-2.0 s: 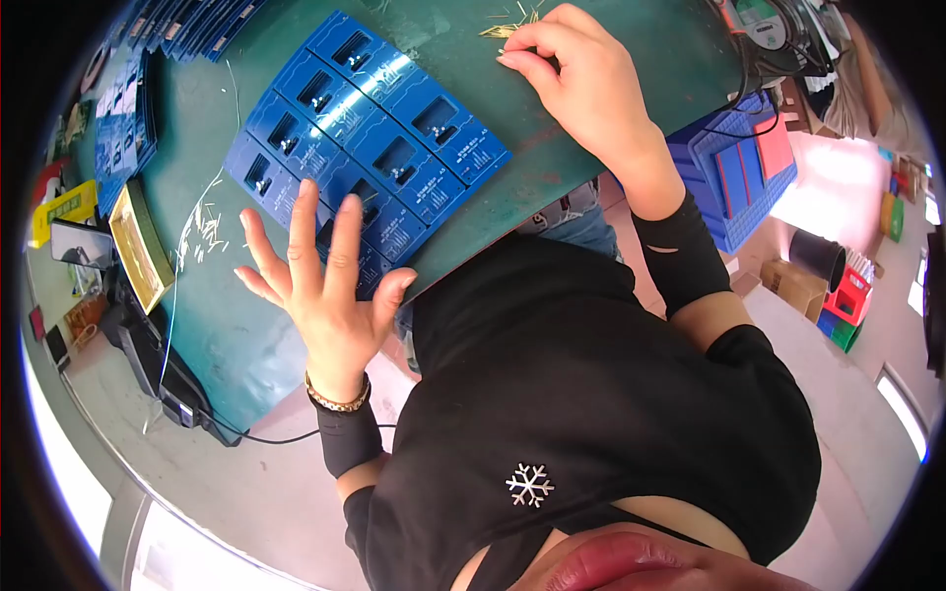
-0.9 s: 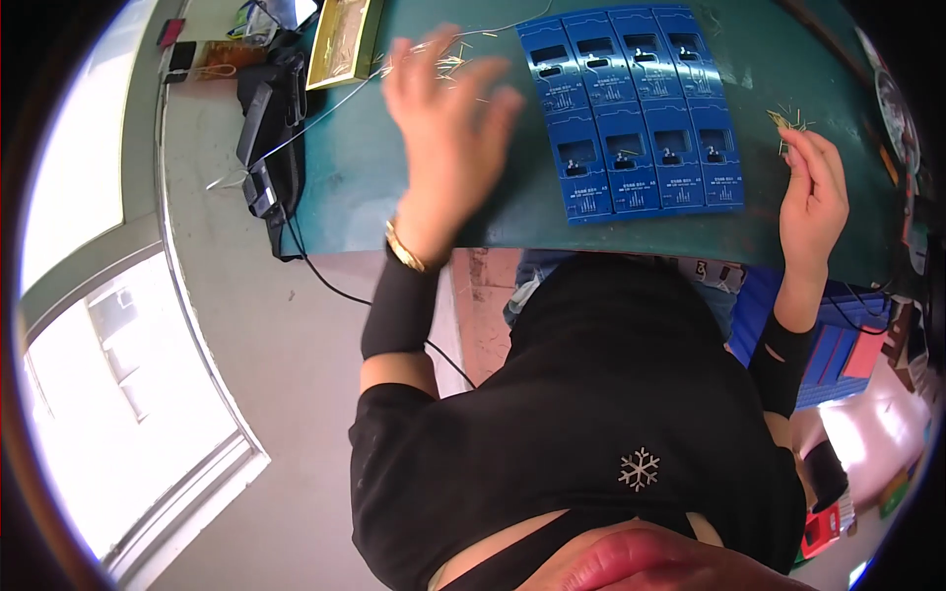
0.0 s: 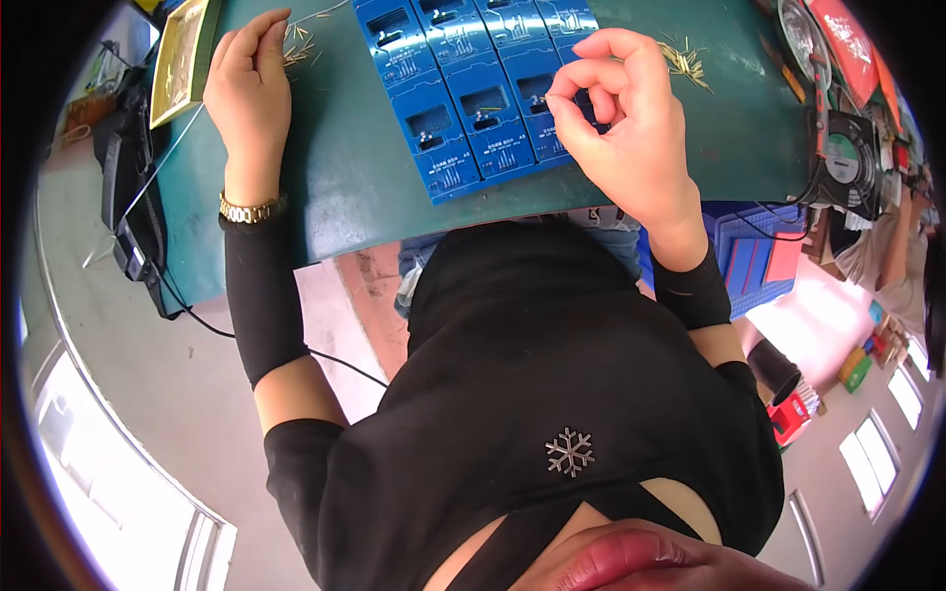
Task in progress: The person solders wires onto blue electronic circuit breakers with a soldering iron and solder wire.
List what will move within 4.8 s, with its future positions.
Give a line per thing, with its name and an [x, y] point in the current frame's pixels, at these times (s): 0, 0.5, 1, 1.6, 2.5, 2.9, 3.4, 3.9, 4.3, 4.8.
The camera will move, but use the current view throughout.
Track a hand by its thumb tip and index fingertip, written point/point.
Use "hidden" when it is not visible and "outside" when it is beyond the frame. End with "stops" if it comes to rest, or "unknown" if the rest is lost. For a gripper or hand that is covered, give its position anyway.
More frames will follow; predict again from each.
small brass pin: hidden hidden hidden hidden hidden hidden hidden [280, 31] [372, 52] [434, 83]
left hand: [280, 24]/[280, 12] [291, 25]/[288, 7] [285, 24]/[288, 19] [271, 33]/[276, 32] [269, 40]/[276, 32] [278, 37]/[282, 31] [299, 44]/[302, 34] [270, 36]/[274, 25] [349, 45]/[365, 46] [420, 79]/[429, 79]
right hand: [557, 102]/[576, 42] [557, 99]/[577, 28] [529, 63]/outside [556, 107]/[547, 85] [548, 116]/[534, 91] [553, 120]/[538, 94] [569, 124]/[538, 97] [660, 51]/[659, 26] [657, 40]/[664, 36] [681, 36]/[668, 28]

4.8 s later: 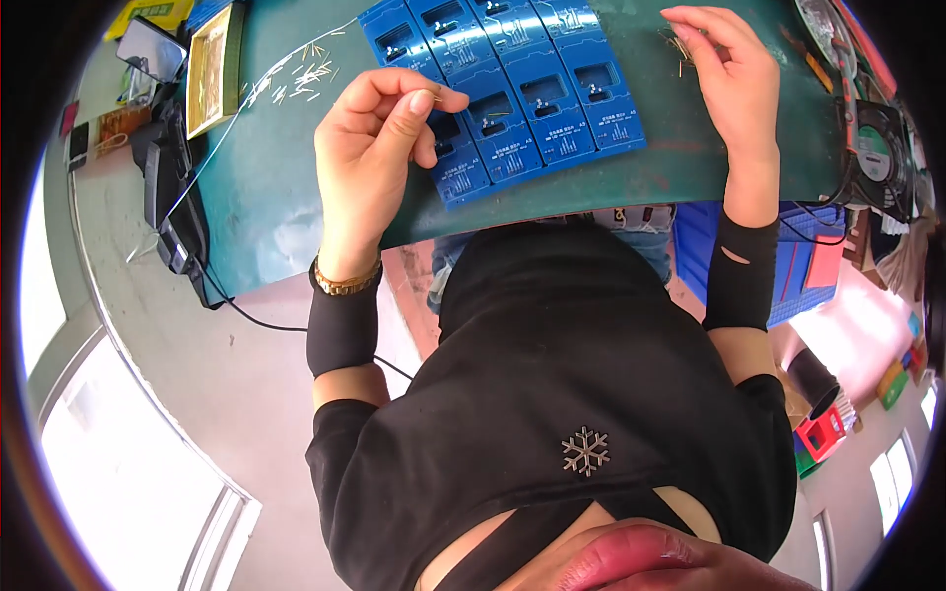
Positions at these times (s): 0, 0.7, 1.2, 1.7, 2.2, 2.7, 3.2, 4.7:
small brass pin: [665, 21] [553, 103] [523, 106] [556, 100] [544, 96] hidden hidden hidden
small brass pin: [439, 93] [437, 98] [404, 87] [388, 104] [400, 98] [417, 93] [440, 122] [494, 112]
left hand: [424, 91]/[434, 89] [423, 94]/[426, 89] [375, 96]/[382, 88] [366, 102]/[377, 88] [378, 91]/[386, 93] [392, 99]/[399, 87] [441, 125]/[431, 116] [338, 119]/[331, 119]
right hand: [690, 25]/[675, 17] [570, 107]/[586, 45] [568, 122]/[632, 90] [572, 103]/[590, 57] [568, 97]/outside [597, 98]/[554, 87] [442, 131]/[445, 111] [515, 96]/[497, 76]

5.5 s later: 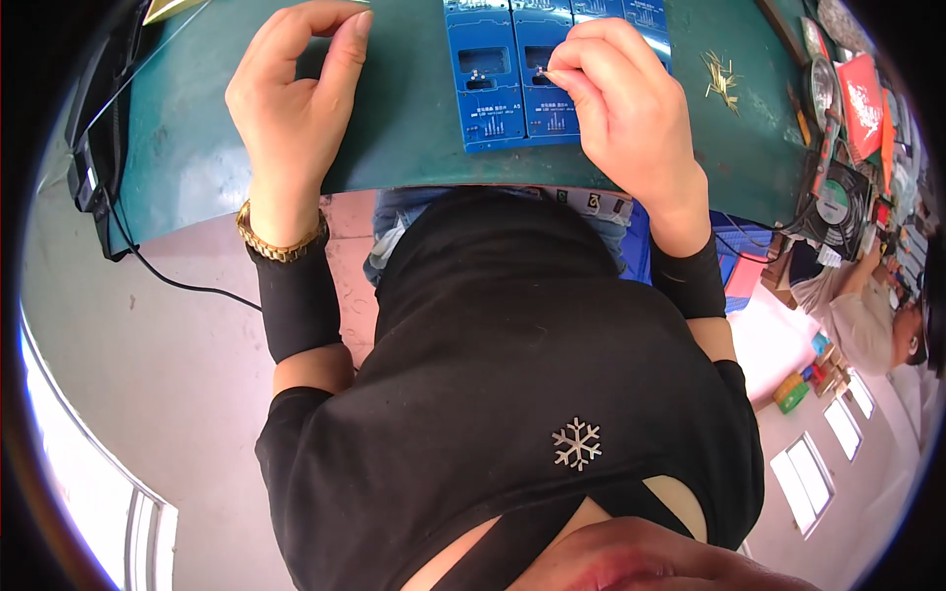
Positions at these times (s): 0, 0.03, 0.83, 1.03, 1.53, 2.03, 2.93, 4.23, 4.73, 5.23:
grey soldering iron: [826, 151] [826, 151] [826, 151] [826, 151] [826, 151] [826, 151] [826, 151] [826, 151] [820, 148] [863, 182]
left hand: [356, 19]/[349, 15] [358, 19]/[350, 15] [371, 27]/[362, 23] outside outside outside outside [555, 76]/[570, 73] [546, 166]/[550, 60] [525, 149]/[567, 66]
right hand: [563, 68]/[563, 63] [563, 68]/[563, 64] [546, 81]/[548, 74] [549, 80]/[549, 71] [534, 97]/[534, 88] [531, 109]/[526, 64] [615, 86]/[595, 53] [741, 122]/[767, 96] [814, 178]/[812, 154] [867, 181]/[864, 175]

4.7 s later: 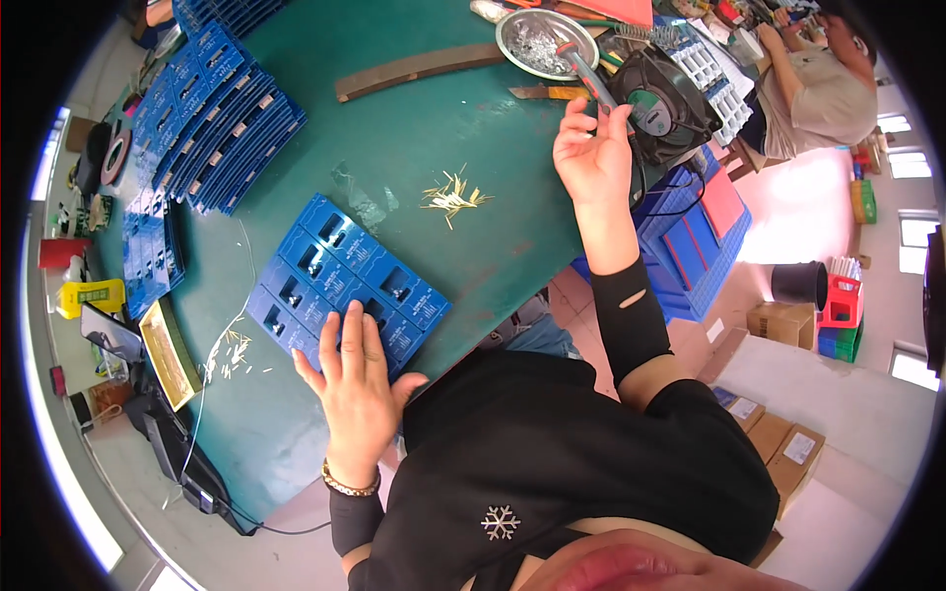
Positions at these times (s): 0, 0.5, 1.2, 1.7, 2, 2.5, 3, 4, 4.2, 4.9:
grey soldering iron: [594, 86] [632, 63] [599, 45] [552, 119] [289, 354] [299, 383] [303, 387] [304, 393] stops
silver solder wire: [207, 369] [207, 369] [212, 365] [210, 389] [211, 378] [222, 374] stops
left hand: [421, 372]/[363, 320] [411, 365]/[373, 313] [258, 243]/[253, 244] [237, 294]/[236, 291] [259, 341]/[256, 338] [285, 362]/[281, 367] [290, 362]/[285, 369] [291, 359]/[287, 361] stops
right hand: [626, 108]/[601, 96] [634, 53]/[632, 48] [553, 47]/[559, 42] [481, 97]/[481, 64] [292, 315]/[256, 298] [314, 343]/[295, 342] [321, 347]/[296, 345] [323, 355]/[304, 360] [317, 351]/[297, 353] [321, 356]/[304, 361]

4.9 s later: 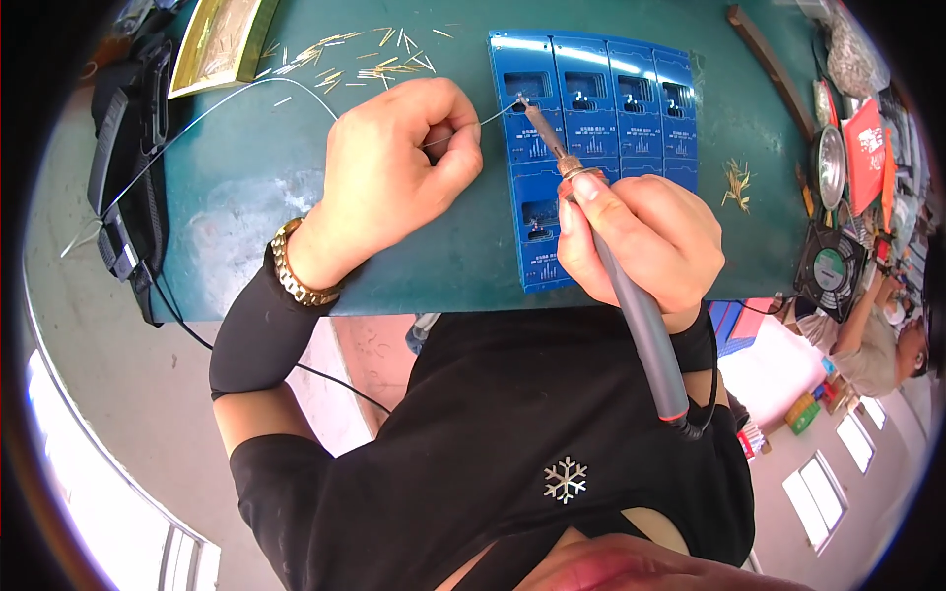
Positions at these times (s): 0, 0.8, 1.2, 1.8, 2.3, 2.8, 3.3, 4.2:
grey soldering iron: [615, 263] [643, 251] [632, 260] [722, 243] [702, 242] [690, 247] [701, 249] [721, 246]
silver solder wire: [290, 81] [303, 86] [301, 86] [319, 100] [331, 92] [332, 98] [329, 102] [348, 104]
left hand: [466, 136]/[459, 136] [479, 126]/[479, 119] [483, 124]/[478, 121] [540, 106]/[535, 98] [534, 105]/[527, 100] [535, 108]/[528, 103] [539, 108]/[528, 102] [560, 106]/[556, 103]
right hand: [567, 192]/[581, 190] [594, 179]/[598, 155] [579, 184]/[585, 171] [676, 169]/[687, 160] [643, 152]/[658, 145] [637, 153]/[650, 148] [645, 159]/[664, 153] [664, 160]/[683, 159]

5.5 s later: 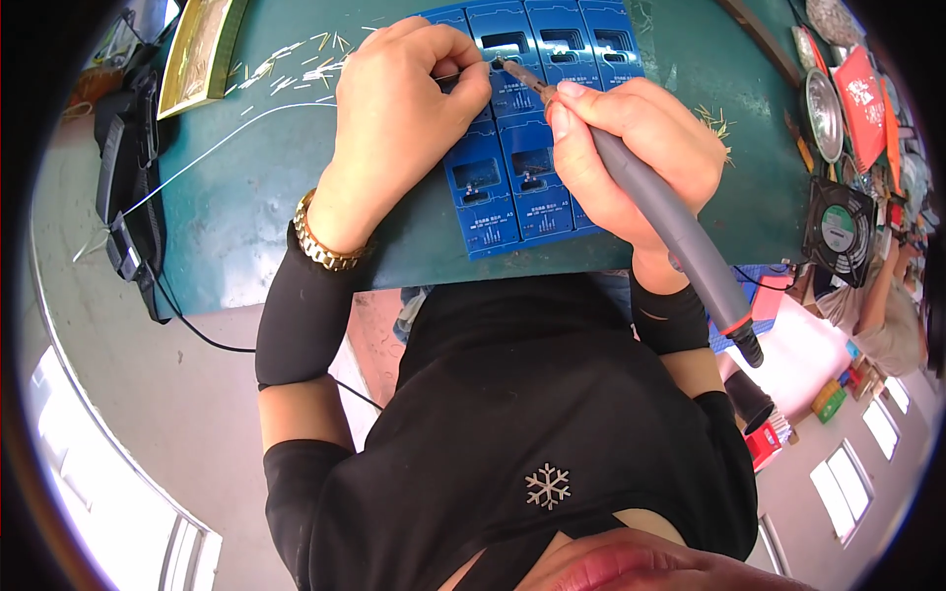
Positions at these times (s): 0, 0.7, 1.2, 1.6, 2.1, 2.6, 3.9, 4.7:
grey soldering iron: [650, 192] [651, 123] [700, 147] [653, 165] [649, 176] [768, 165] [684, 189] [686, 192]
silver solder wire: [293, 105] [297, 101] [260, 151] [255, 145] [252, 147] [313, 108] [327, 108] [327, 104]
left hand: [473, 68]/[465, 63] [557, 133]/[514, 93] [401, 97]/[403, 94] [391, 91]/[393, 83] [390, 92]/[388, 84] [493, 67]/[494, 63] [483, 79]/[482, 73] [484, 73]/[486, 67]
right hand: [563, 106]/[565, 89] [560, 89]/[574, 29] [596, 89]/[611, 47] [579, 114]/[587, 94] [579, 113]/[585, 93] [708, 82]/[728, 80] [606, 111]/[628, 107] [619, 105]/[634, 108]

